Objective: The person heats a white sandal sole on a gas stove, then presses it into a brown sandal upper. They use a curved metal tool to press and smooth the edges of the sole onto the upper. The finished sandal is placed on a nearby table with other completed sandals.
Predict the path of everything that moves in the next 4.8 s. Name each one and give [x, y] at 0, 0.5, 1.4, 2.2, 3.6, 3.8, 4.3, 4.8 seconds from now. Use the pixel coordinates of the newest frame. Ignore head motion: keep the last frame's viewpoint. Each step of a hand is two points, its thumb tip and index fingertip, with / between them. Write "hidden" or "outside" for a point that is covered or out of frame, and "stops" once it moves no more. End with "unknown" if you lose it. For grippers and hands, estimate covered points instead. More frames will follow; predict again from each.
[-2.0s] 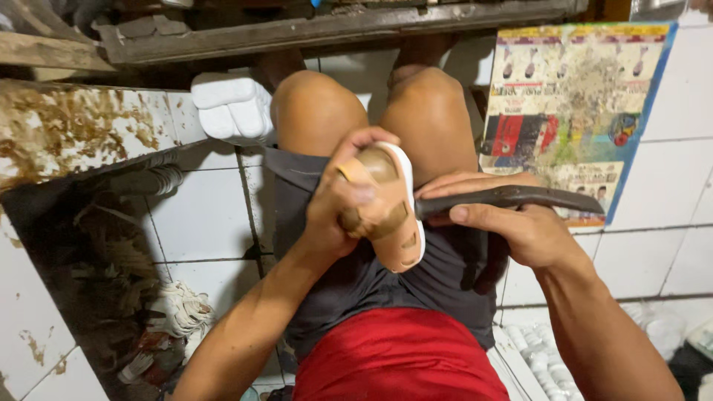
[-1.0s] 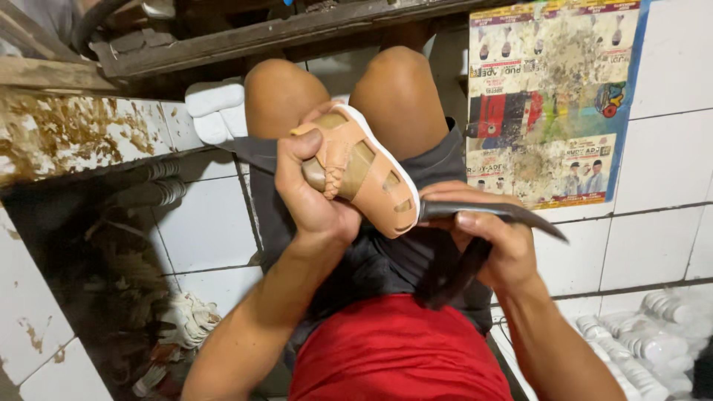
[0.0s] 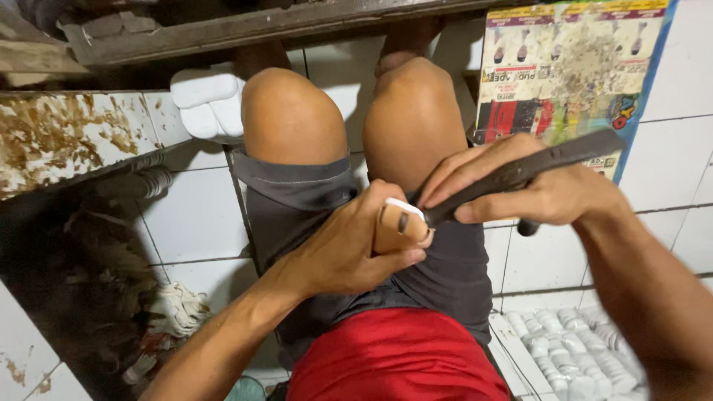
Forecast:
tan sandal with white sole: [401, 228] [382, 230] [382, 217] [380, 203] [376, 210] [377, 212] [383, 208] [396, 206]
curved metal cobbler's hammer: [521, 175] [511, 161] [512, 234] [503, 267] [502, 203] [511, 202] [527, 196] [536, 170]
left hand: [418, 254]/[403, 206] [399, 228]/[397, 190] [381, 182]/[395, 178] [376, 174]/[386, 158] [383, 192]/[384, 167] [387, 203]/[388, 173] [409, 219]/[394, 186] [421, 227]/[404, 190]
right hand: [467, 219]/[435, 206] [465, 188]/[428, 176] [457, 244]/[435, 222] [453, 249]/[443, 223] [468, 204]/[440, 183] [463, 215]/[437, 194] [471, 217]/[443, 187] [478, 204]/[446, 179]

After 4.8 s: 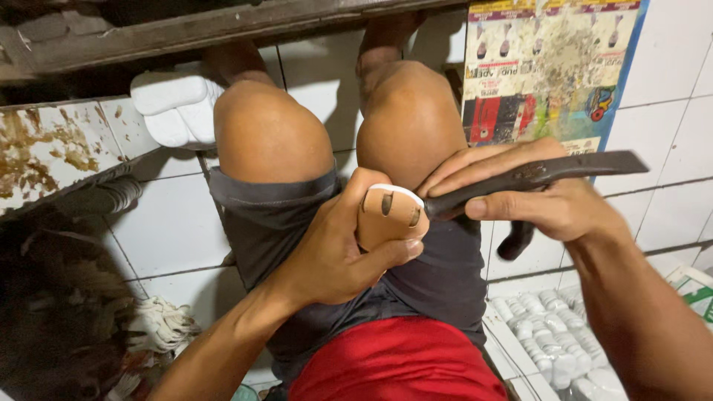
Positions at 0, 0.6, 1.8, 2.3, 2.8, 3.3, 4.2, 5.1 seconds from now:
tan sandal with white sole: [391, 221] [400, 228] [330, 199] outside [431, 352] [384, 231] [365, 225] [368, 225]
curved metal cobbler's hammer: [533, 178] [535, 178] hidden hidden hidden hidden [495, 227] [473, 214]
left hand: [419, 241]/[399, 203] [421, 252]/[403, 206] [362, 225]/[159, 86] unknown
right hand: [475, 214]/[441, 189] [477, 222]/[436, 209] [529, 324]/[507, 246] [564, 395]/[544, 308] [562, 331]/[533, 276] [483, 253]/[453, 224] [431, 236]/[411, 213] [440, 221]/[423, 197]

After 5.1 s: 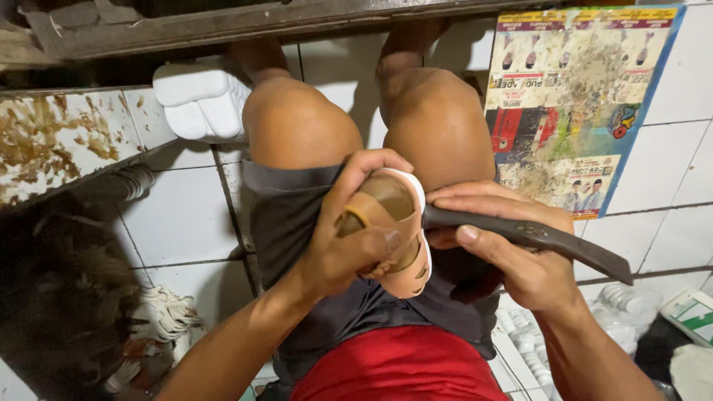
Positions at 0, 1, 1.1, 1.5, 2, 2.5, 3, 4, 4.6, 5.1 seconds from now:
tan sandal with white sole: [390, 232] [454, 250] [458, 249] [454, 255] [437, 261] [448, 284] [446, 317] [402, 165] [429, 126] [471, 195]
curved metal cobbler's hammer: [524, 235] [550, 183] [625, 289] stops
left hand: [391, 237]/[400, 167] [487, 325]/[466, 183] [493, 321]/[468, 180] [426, 202]/[469, 179] [425, 206]/[461, 193] [475, 347]/[476, 232] [474, 378]/[471, 281] [424, 168]/[415, 60] [427, 156]/[443, 80] [498, 259]/[528, 80]
right hand: [463, 232]/[446, 206] [504, 153]/[529, 125] [501, 192]/[527, 136] [457, 296]/[502, 252] [435, 302]/[466, 270] [445, 323]/[501, 262] [447, 362]/[464, 245] [470, 179]/[546, 82] [419, 142]/[429, 55] [528, 191]/[466, 152]

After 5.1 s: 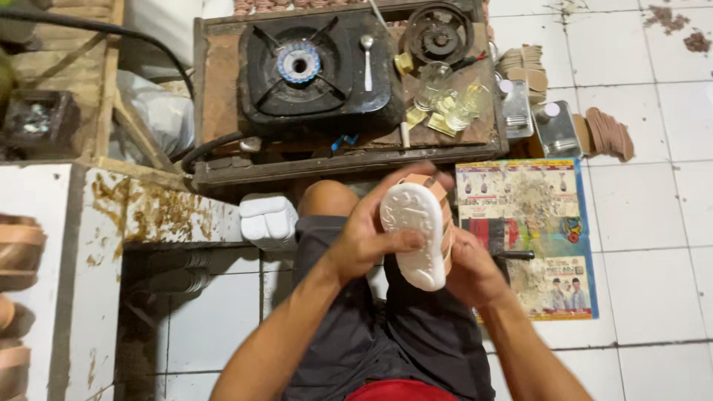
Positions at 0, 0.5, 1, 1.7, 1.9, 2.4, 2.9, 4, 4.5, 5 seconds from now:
tan sandal with white sole: [418, 232] [422, 266] [415, 279] [431, 291] [436, 294] [511, 252] [561, 264] [461, 219] [487, 230] [354, 229]
left hand: [414, 233]/[419, 166] [431, 286]/[412, 222] [419, 290]/[388, 257] [423, 300]/[412, 262] [424, 309]/[404, 262] [417, 290]/[385, 217] [392, 279]/[394, 242] [485, 221]/[484, 211] [489, 260]/[487, 222] [333, 250]/[354, 230]
right hand: [457, 238]/[425, 226] [424, 288]/[462, 269] [424, 304]/[453, 284] [448, 318]/[462, 299] [453, 318]/[465, 302] [507, 273]/[536, 265] [573, 271]/[600, 277] [478, 234]/[447, 238] [489, 243]/[494, 204] [427, 230]/[390, 193]

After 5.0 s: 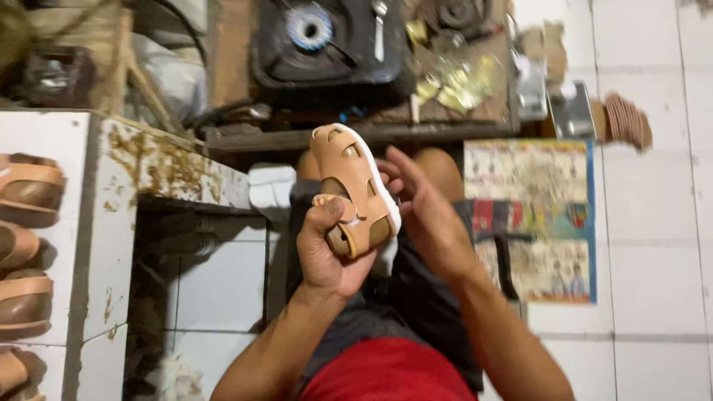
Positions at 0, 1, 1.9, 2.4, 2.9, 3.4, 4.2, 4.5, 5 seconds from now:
tan sandal with white sole: [354, 192] [300, 155] [269, 135] outside [23, 132] stops
tan sandal upper on last: [30, 189] [30, 189] outside [226, 267] [337, 221] [426, 154] [485, 123] [474, 119] [467, 113]
tan sandal upper on last: [19, 245] [19, 245] [19, 245] [19, 245] [19, 245] [12, 211] hidden hidden hidden
left hand: [333, 209]/[354, 193] [340, 179]/[271, 144] [59, 198]/outside [196, 289]/[210, 228] [84, 188]/outside [74, 217]/[30, 196] [273, 183]/[277, 174] [271, 192]/[270, 177] [272, 195]/[267, 186]
right hand: [425, 193]/[392, 158] [320, 203]/[323, 141] [270, 146]/[266, 119] outside [345, 176]/[311, 202] [446, 115]/[412, 127] [516, 101]/[482, 85] [512, 96]/[468, 91] [505, 88]/[459, 84]

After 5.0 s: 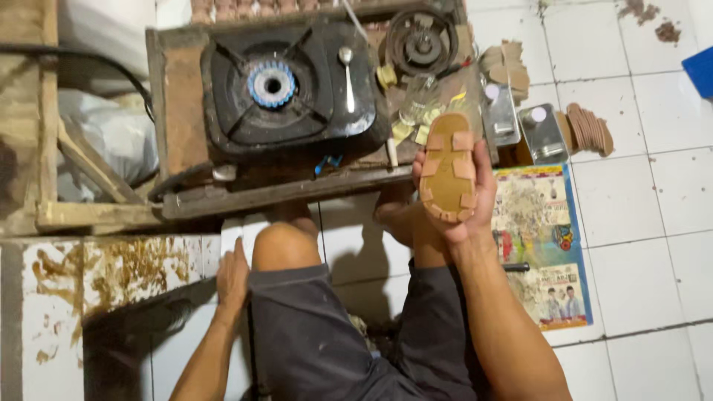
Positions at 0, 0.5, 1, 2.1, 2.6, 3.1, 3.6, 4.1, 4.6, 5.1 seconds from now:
tan sandal upper on last: [449, 167] [436, 175] [423, 176] [356, 112] [229, 29] [209, 29] [269, 71] [407, 220] [371, 279] [364, 292]
white sandal sole: [234, 239] [187, 214] [248, 49] [241, 82] [304, 211] [291, 192] [296, 183] [309, 220] [336, 260] [335, 271]
left hand: [243, 251]/[236, 240] [194, 229]/[188, 201] [265, 70]/[220, 20] [253, 98]/[186, 42] [291, 189]/[298, 167] [242, 175]/[289, 149] [244, 167]/[287, 144] [253, 204]/[296, 169] [312, 272]/[327, 216] [313, 282]/[334, 232]
right hand: [487, 141]/[437, 137] [467, 147]/[423, 140] [450, 147]/[408, 141] [364, 102]/[359, 98] [227, 38]/[238, 3] [211, 39]/[219, 6] [254, 64]/[275, 55] [441, 193]/[388, 186] [352, 313]/[393, 243] [345, 324]/[386, 256]

